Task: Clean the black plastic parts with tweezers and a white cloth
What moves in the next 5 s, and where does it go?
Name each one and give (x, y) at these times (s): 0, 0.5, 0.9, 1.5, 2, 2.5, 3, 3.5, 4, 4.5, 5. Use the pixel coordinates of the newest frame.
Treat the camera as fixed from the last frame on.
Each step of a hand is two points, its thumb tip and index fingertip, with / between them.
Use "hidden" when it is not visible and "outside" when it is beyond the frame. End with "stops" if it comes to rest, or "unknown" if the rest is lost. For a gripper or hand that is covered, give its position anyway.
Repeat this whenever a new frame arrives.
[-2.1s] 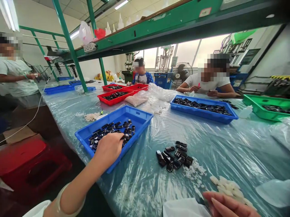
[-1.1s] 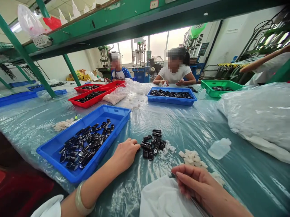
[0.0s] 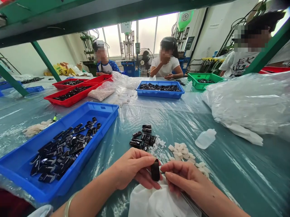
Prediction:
small translucent squeeze bottle: (205, 139) (205, 139) (205, 139) (200, 139) (178, 167) (178, 169) (178, 171) (179, 172) (179, 175) (180, 176) (180, 178)
black plastic part: (155, 170) (156, 173) (157, 173) (159, 176) (163, 184) (164, 188) (165, 190) (165, 191) (166, 193) (166, 195) (166, 196)
left hand: (156, 157)/(161, 169) (154, 151)/(164, 172) (154, 153)/(163, 174) (164, 186)/(169, 182) (166, 192)/(173, 191) (168, 198)/(172, 200) (168, 198)/(173, 202) (168, 199)/(172, 201) (167, 201)/(173, 205) (168, 202)/(174, 206) (169, 205)/(173, 209)
right hand: (162, 170)/(161, 174) (164, 168)/(162, 169) (198, 134)/(233, 120) (193, 141)/(192, 134) (194, 161)/(171, 151) (187, 162)/(170, 156) (187, 164)/(170, 160) (188, 163)/(171, 162) (188, 164)/(172, 164) (186, 165)/(171, 165) (185, 166)/(170, 167)

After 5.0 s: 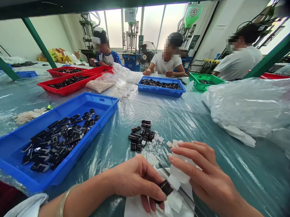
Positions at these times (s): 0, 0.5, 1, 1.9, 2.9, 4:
small translucent squeeze bottle: (180, 174) (180, 174) (180, 175) (179, 174) (186, 166) (205, 136)
black plastic part: (164, 190) (164, 190) (164, 191) (166, 193) (165, 190) (161, 174)
left hand: (167, 199)/(171, 203) (166, 197)/(170, 203) (167, 199)/(169, 203) (168, 203)/(172, 207) (170, 208)/(175, 190) (166, 185)/(170, 181)
right hand: (185, 162)/(171, 162) (187, 168)/(171, 165) (187, 170)/(171, 165) (187, 168)/(171, 163) (188, 158)/(175, 152) (196, 135)/(206, 127)

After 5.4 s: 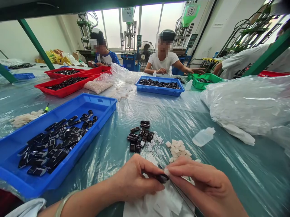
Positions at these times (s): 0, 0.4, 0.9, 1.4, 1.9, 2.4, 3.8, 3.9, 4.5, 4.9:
black plastic part: (161, 178) (160, 177) (159, 178) (157, 175) (156, 169) (159, 173) (159, 176) stops
small white pad: (167, 172) (162, 172) (161, 172) (159, 170) hidden hidden hidden hidden hidden hidden
left hand: (164, 190)/(172, 186) (166, 186)/(169, 191) (161, 187)/(160, 195) (161, 184)/(160, 192) (163, 176)/(164, 181) (162, 183)/(167, 184) (159, 186)/(160, 192) (159, 186)/(160, 192) (159, 186)/(158, 193) (165, 185)/(166, 189)
right hand: (174, 176)/(167, 176) (171, 176)/(162, 180) (169, 174)/(157, 179) (166, 174)/(155, 175) (173, 152)/(167, 156) (168, 154)/(165, 160) (170, 170)/(164, 176) (171, 170)/(165, 177) (170, 170)/(164, 179) (172, 170)/(162, 174)

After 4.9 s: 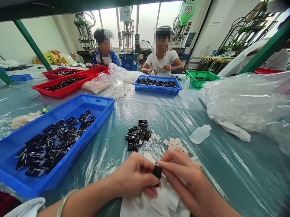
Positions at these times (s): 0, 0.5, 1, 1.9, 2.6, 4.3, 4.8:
metal tweezers: (177, 188) (177, 188) (177, 188) (177, 188) hidden (173, 182) hidden
black plastic part: (157, 173) (158, 173) (143, 159) hidden hidden hidden hidden
black plastic part: hidden hidden hidden (131, 139) (148, 166) (154, 164) (154, 166)
left hand: (162, 182)/(163, 186) (155, 151)/(166, 178) (146, 160)/(148, 165) (126, 148)/(131, 151) (140, 159)/(150, 168) (160, 152)/(160, 163) (160, 154)/(160, 166)
right hand: (168, 167)/(158, 172) (171, 157)/(160, 157) (169, 154)/(162, 153) (169, 153)/(162, 156) (162, 170)/(151, 160) (179, 187)/(179, 193) unknown

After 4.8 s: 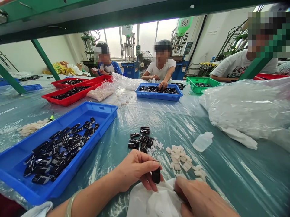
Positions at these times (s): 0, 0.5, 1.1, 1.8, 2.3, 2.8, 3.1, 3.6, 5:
metal tweezers: hidden hidden (230, 173) (217, 182) (219, 179) (222, 176) (217, 165) (205, 156) (185, 161)
black plastic part: (156, 175) (157, 175) (164, 193) (165, 198) (163, 192) (163, 190) (157, 181) (161, 181) (165, 193)
small white pad: hidden hidden hidden hidden hidden (168, 182) (169, 176) hidden (170, 177)
left hand: (162, 163)/(162, 175) (163, 167)/(165, 174) (167, 196)/(176, 198) (170, 203)/(176, 207) (168, 194)/(169, 206) (166, 192)/(174, 196) (163, 182)/(171, 187) (166, 185)/(173, 187) (171, 178)/(176, 198)

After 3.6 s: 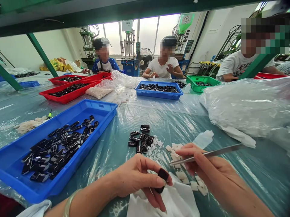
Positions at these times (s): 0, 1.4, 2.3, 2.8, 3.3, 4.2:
metal tweezers: (207, 155) (186, 160) (188, 160) (186, 162) (186, 162) (196, 157)
black plastic part: (161, 179) (166, 191) (166, 192) (167, 197) stops
left hand: (167, 183)/(174, 185) (172, 176)/(177, 196) (173, 177)/(177, 197) (175, 183)/(178, 204) (175, 183)/(178, 204) (178, 186)/(178, 205)
right hand: (191, 151)/(177, 155) (174, 158)/(177, 175) (176, 157)/(181, 174) (175, 159)/(181, 178) (175, 159)/(183, 179) (186, 150)/(190, 166)

